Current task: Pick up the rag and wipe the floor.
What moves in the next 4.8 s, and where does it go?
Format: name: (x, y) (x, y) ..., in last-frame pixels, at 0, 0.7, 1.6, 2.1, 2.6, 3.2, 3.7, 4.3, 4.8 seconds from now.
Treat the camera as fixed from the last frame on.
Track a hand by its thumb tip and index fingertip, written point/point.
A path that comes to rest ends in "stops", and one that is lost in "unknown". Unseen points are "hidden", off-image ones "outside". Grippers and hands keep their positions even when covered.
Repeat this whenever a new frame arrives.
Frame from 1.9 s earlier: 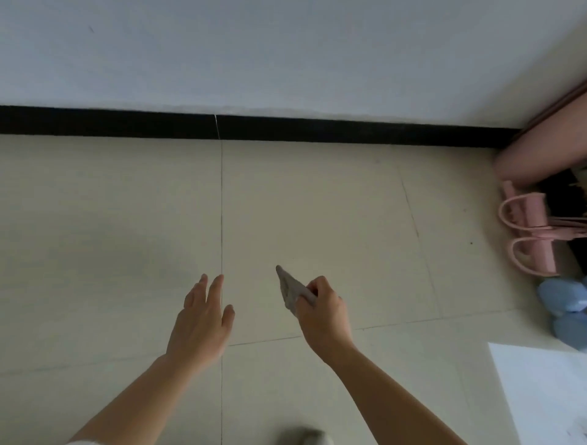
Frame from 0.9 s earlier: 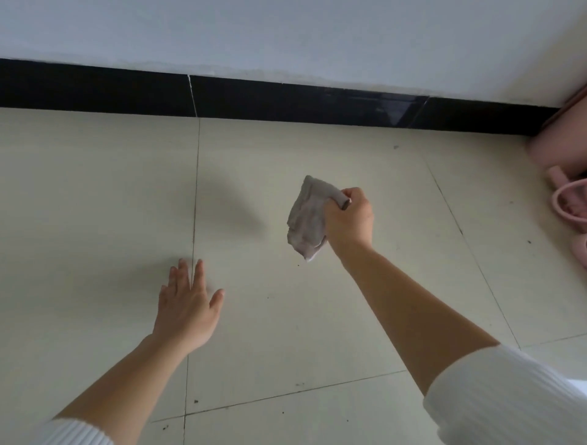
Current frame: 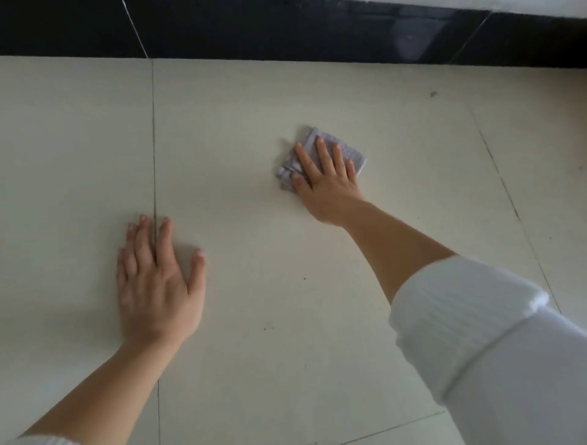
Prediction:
gray-lilac cloth rag: (320, 160) (374, 226) (355, 187) (298, 384) (335, 216) (288, 316) (214, 258) (286, 156) (244, 181)
left hand: (195, 253)/(159, 224) (197, 253)/(161, 223) (168, 341)/(143, 285) (172, 349)/(144, 290) (173, 357)/(142, 292) (99, 343)/(63, 295) (93, 336)/(47, 296) (83, 337)/(46, 297) (80, 337)/(46, 297)
right hand: (295, 172)/(300, 144) (346, 234)/(358, 203) (327, 192)/(335, 167) (282, 432)/(262, 385) (306, 226)/(329, 192) (283, 342)/(272, 290) (191, 290)/(198, 242) (258, 162)/(284, 136) (234, 204)/(233, 175)

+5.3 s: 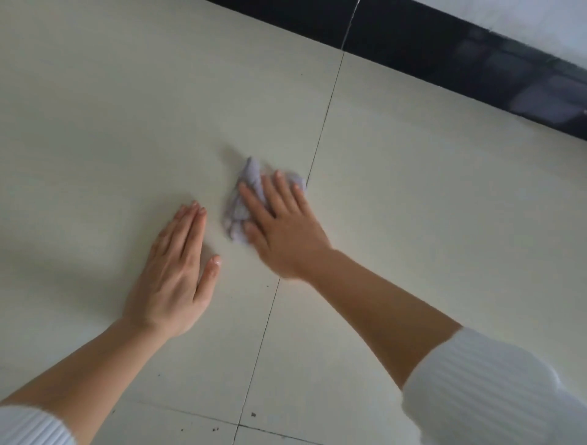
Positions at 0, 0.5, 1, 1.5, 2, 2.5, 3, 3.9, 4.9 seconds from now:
gray-lilac cloth rag: (260, 200) (406, 226) (325, 346) outside (423, 420) (399, 364) outside (180, 350) (272, 190)
left hand: (216, 254)/(199, 211) (218, 253)/(197, 213) (212, 287)/(189, 233) (198, 326)/(177, 274) (191, 350)/(174, 290) (180, 366)/(165, 300) (88, 419)/(85, 342) (26, 393)/(14, 321) (13, 249)/outside
right hand: (248, 221)/(245, 181) (382, 229)/(409, 208) (319, 374)/(319, 317) outside/(280, 420) (394, 440)/(417, 393) (377, 382)/(396, 335) outside (179, 388)/(184, 330) (249, 200)/(278, 178)

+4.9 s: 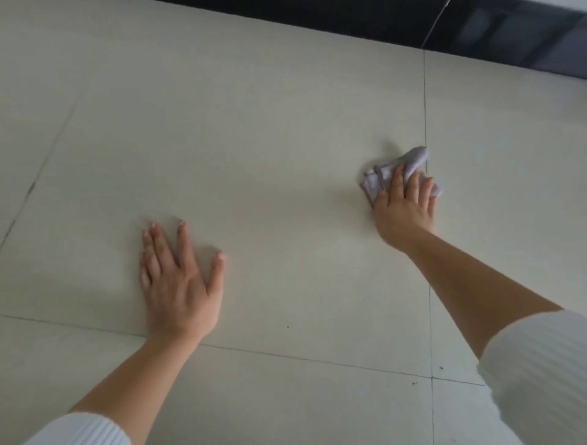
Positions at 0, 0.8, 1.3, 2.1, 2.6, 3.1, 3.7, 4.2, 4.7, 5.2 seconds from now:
gray-lilac cloth rag: (400, 178) (358, 162) (263, 232) (265, 248) (301, 123) (346, 123) (322, 190) (182, 302) (341, 315) (324, 371)
left hand: (216, 254)/(178, 227) (217, 252)/(179, 225) (214, 252)/(176, 225) (215, 252)/(177, 225) (215, 252)/(178, 225) (214, 252)/(178, 228) (215, 254)/(183, 226) (134, 294)/(114, 252) (153, 314)/(114, 269) (170, 329)/(124, 283)
right hand: (383, 189)/(400, 168) (345, 171)/(365, 148) (257, 257)/(257, 224) (268, 273)/(259, 237) (283, 139)/(297, 112) (331, 136)/(351, 113) (308, 210)/(321, 175) (163, 336)/(170, 290) (308, 326)/(344, 297) (312, 409)/(337, 346)

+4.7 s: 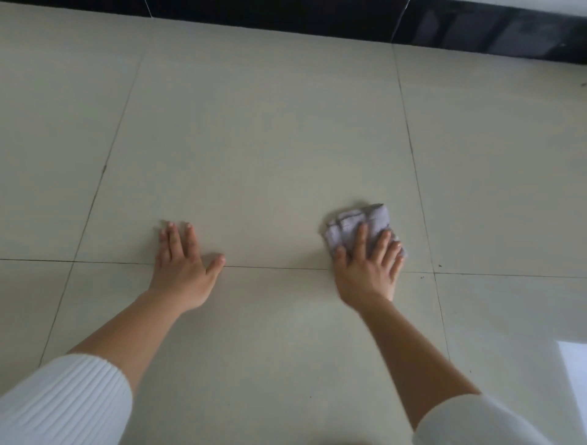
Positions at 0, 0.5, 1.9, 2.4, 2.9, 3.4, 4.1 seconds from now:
gray-lilac cloth rag: (363, 236) (358, 275) (266, 293) (344, 228) (242, 238) (222, 159) (245, 118)
left hand: (220, 252)/(183, 223) (234, 262)/(191, 233) (227, 258)/(195, 230) (180, 255)/(149, 220) (143, 257)/(134, 214) (97, 230)/(62, 198) (81, 222)/(51, 196)
right hand: (340, 246)/(362, 225) (354, 298)/(363, 259) (259, 325)/(261, 290) (323, 239)/(344, 217) (232, 264)/(245, 230) (200, 172)/(215, 149) (224, 126)/(242, 110)

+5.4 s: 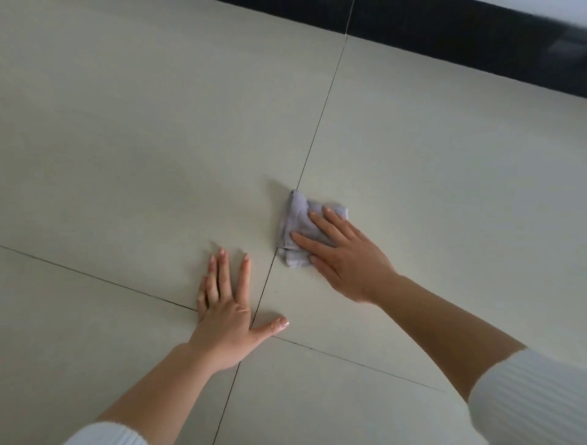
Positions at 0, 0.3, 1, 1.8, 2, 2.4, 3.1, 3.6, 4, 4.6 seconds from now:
gray-lilac cloth rag: (310, 228) (436, 201) (348, 362) (336, 314) (412, 343) (418, 398) outside outside (423, 418) (222, 373)
left hand: (290, 319)/(239, 252) (288, 320)/(239, 251) (293, 336)/(243, 250) (291, 340)/(247, 253) (286, 342)/(253, 273) (260, 373)/(243, 309) outside/(196, 375) (194, 418)/(191, 350) (142, 392)/(122, 324) (133, 380)/(114, 311)
right hand: (312, 257)/(296, 232) (415, 207)/(431, 186) (345, 396)/(344, 356) (325, 340)/(323, 302) (404, 369)/(409, 331) (386, 420)/(413, 394) outside outside/(246, 434) (393, 421)/(436, 401) (224, 417)/(231, 368)

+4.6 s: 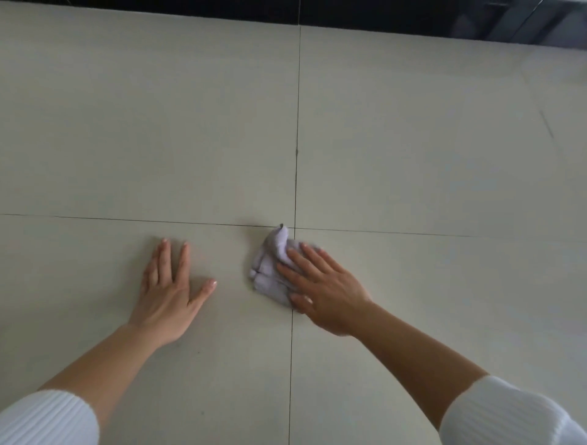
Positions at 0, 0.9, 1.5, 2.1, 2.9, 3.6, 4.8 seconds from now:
gray-lilac cloth rag: (283, 267) (263, 214) (323, 128) (277, 148) (214, 107) (190, 154) (213, 195)
left hand: (217, 276)/(181, 240) (203, 257)/(160, 226) (190, 199)/(155, 181) (186, 197)/(154, 182) (186, 197)/(154, 183) (186, 198)/(153, 185) (149, 202)/(146, 185)
right hand: (295, 294)/(287, 266) (268, 233)/(264, 205) (309, 141)/(316, 122) (279, 166)/(281, 142) (219, 122)/(217, 101) (204, 172)/(195, 163) (196, 210)/(200, 191)

